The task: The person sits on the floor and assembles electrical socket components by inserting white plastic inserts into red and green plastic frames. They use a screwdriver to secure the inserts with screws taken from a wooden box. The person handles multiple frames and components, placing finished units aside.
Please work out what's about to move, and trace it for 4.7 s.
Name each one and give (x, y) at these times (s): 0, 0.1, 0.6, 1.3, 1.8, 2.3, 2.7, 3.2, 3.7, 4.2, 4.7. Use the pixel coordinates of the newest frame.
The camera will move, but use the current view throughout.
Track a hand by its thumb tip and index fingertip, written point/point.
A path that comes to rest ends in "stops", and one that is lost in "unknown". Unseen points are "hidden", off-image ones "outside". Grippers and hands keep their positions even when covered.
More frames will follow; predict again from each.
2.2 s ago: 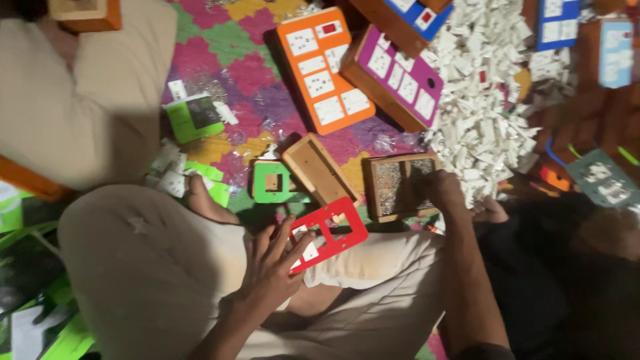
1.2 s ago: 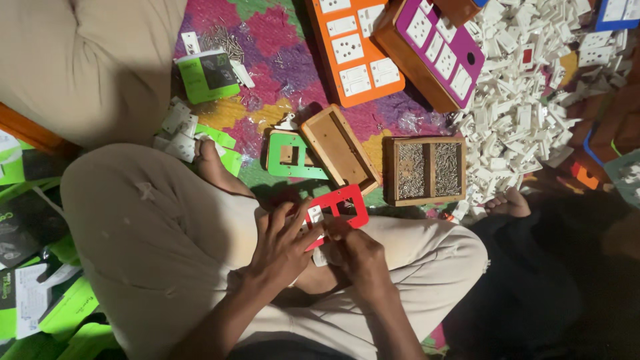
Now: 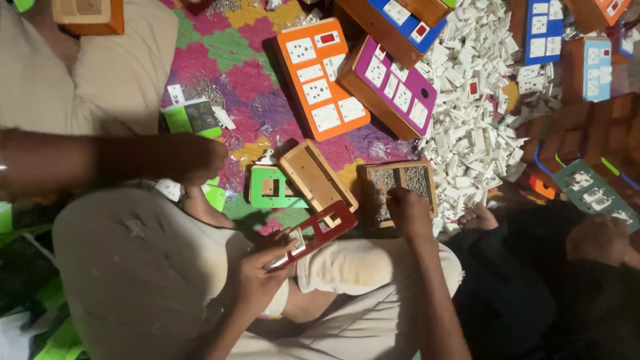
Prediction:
red plastic switchboard plate: (311, 236) (309, 236) (304, 226) (306, 227) (304, 227) (305, 228) (310, 231) (307, 229) (321, 246) (321, 266) (321, 258)
narrow white switch insert: (224, 117) (224, 117) (224, 117) (224, 117) (224, 117) (224, 117) (224, 117) (224, 117) (224, 117) (220, 113) (320, 250)
left hand: (293, 264)/(293, 242) (295, 263)/(294, 245) (293, 251)/(290, 243) (293, 253)/(296, 246) (294, 251)/(293, 241) (295, 253)/(297, 242) (300, 253)/(302, 241) (294, 253)/(299, 240) (298, 276)/(309, 259) (321, 280)/(320, 249) (316, 295)/(312, 243)
right hand: (391, 198)/(388, 192) (378, 209)/(378, 200) (389, 202)/(390, 204) (299, 245)/(301, 236) (299, 247)/(302, 236) (301, 246)/(302, 240) (306, 237)/(307, 237) (307, 240)/(309, 236) (329, 113)/(326, 118) (231, 134)/(237, 118) (326, 269)/(335, 253)

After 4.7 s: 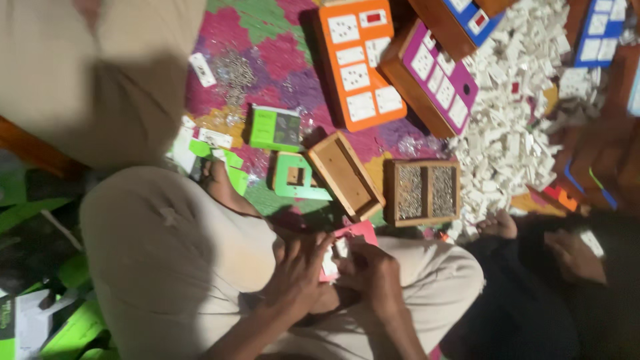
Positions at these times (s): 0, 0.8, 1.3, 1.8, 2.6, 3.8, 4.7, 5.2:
red plastic switchboard plate: (335, 250) (327, 252) (323, 257) (326, 258) (325, 263) (334, 258) (310, 230) (315, 230)
narrow white switch insert: (342, 247) (330, 255) (327, 260) (331, 261) (334, 264) (336, 261) (314, 229) (318, 230)
left hand: (327, 285)/(328, 234) (326, 273)/(322, 233) (320, 279)/(319, 241) (321, 277)/(321, 243) (327, 282)/(327, 242) (324, 285)/(328, 245) (303, 244)/(315, 232) (308, 248)/(316, 232)
right hand: (340, 261)/(350, 247) (426, 190)/(428, 183) (427, 188)/(426, 183) (452, 180)/(452, 176) (340, 250)/(332, 238) (400, 198)/(403, 195) (337, 233)/(339, 224) (330, 229)/(330, 222)

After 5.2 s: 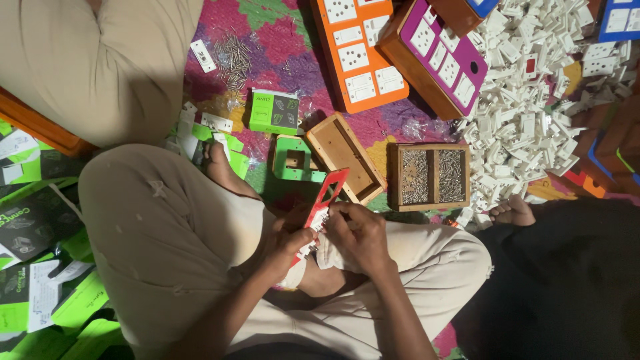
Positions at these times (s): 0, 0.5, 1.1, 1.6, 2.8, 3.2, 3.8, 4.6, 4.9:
red plastic switchboard plate: (318, 216) (304, 207) (303, 206) (309, 211) (315, 213) (308, 206) (320, 208) (331, 227) (330, 228)
narrow white switch insert: (320, 215) (306, 203) (305, 202) (311, 208) (317, 211) (310, 201) (318, 209) (334, 230) (331, 229)
left hand: (311, 233)/(320, 218) (300, 218)/(313, 209) (301, 222)/(311, 204) (303, 223)/(317, 207) (307, 226)/(322, 213) (295, 213)/(322, 211) (317, 231)/(310, 200) (325, 253)/(338, 218) (326, 261)/(334, 221)
right hand: (333, 215)/(333, 208) (394, 195)/(392, 186) (419, 189)/(420, 185) (329, 207)/(324, 208) (328, 213)/(330, 212) (363, 214)/(352, 180) (417, 180)/(421, 171) (449, 178)/(447, 178) (360, 251)/(370, 251)

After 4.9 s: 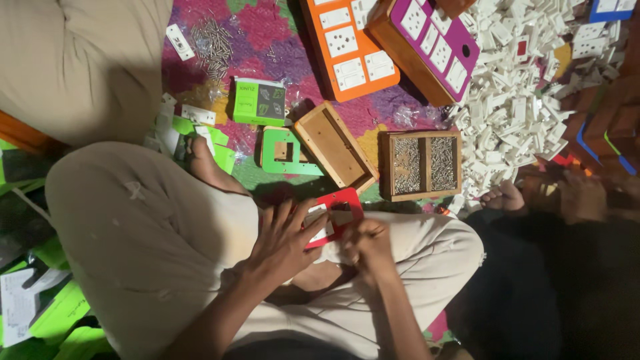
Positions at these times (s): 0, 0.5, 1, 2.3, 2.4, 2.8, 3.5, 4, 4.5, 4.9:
red plastic switchboard plate: (320, 220) (328, 218) (329, 219) (327, 201) (326, 199) (314, 194) (312, 203) (315, 205) (317, 201) (317, 199)
narrow white switch insert: (322, 221) (328, 221) (328, 217) (323, 204) hidden hidden hidden hidden hidden hidden
left hand: (317, 253)/(325, 213) (324, 248)/(334, 212) (326, 251)/(335, 212) (318, 232)/(313, 226) (317, 227)/(316, 210) (309, 218)/(306, 197) (307, 216)/(307, 209) (310, 216)/(309, 207) stops
right hand: (352, 241)/(361, 241) (358, 242)/(350, 227) (342, 239)/(340, 226) (400, 180)/(403, 175) (396, 176)/(397, 172) (406, 174)/(409, 171) (319, 205)/(319, 201) (317, 209)/(317, 205) (321, 203)/(324, 197) (320, 204)/(320, 199)

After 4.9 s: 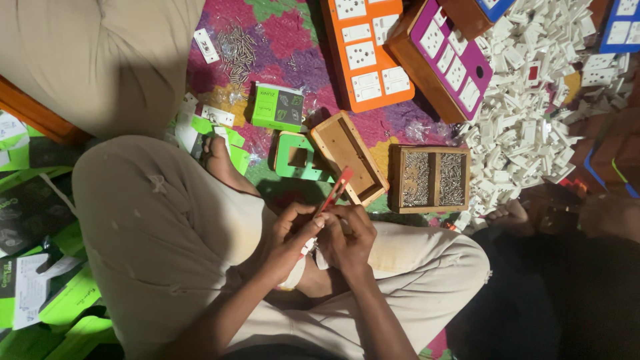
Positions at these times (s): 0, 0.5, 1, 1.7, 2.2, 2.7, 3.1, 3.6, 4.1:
red plastic switchboard plate: (325, 208) (325, 208) (327, 208) (328, 210) (329, 211) (326, 205) (326, 205) (255, 271) (158, 317)
left hand: (320, 223)/(319, 216) (319, 222)/(318, 209) (320, 223)/(319, 210) (323, 225)/(321, 215) (325, 226)/(324, 214) (320, 220)/(320, 208) (322, 224)/(323, 214) (243, 258)/(224, 242) (201, 286)/(177, 274)
right hand: (328, 213)/(329, 208) (327, 216)/(330, 207) (327, 218)/(330, 209) (334, 213)/(334, 211) (340, 208)/(339, 208) (331, 210)/(333, 207) (332, 211)/(334, 207) (257, 151)/(249, 145) (179, 184)/(168, 167)

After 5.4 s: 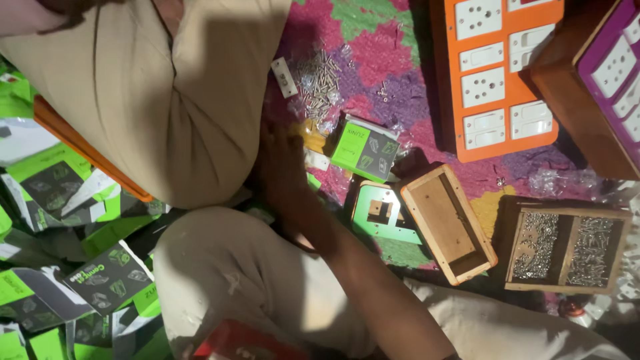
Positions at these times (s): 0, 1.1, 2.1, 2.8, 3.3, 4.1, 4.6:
red plastic switchboard plate: (238, 344) hidden hidden (384, 284) (396, 267) (389, 266) (384, 268)
narrow white switch insert: hidden hidden hidden (382, 284) (391, 280) (401, 274) hidden
square white socket insert: hidden hidden outside (498, 213) (424, 261) (427, 272) (430, 277)
small green and black cardboard box: (365, 149) (356, 125) (371, 120) stops
left hand: (271, 306)/(241, 283) (295, 111)/(258, 42) unknown
right hand: (247, 166)/(246, 127) (291, 185)/(273, 164) outside (493, 232)/(519, 196) (404, 272)/(446, 256) (549, 167)/(546, 159) (559, 184)/(572, 180)

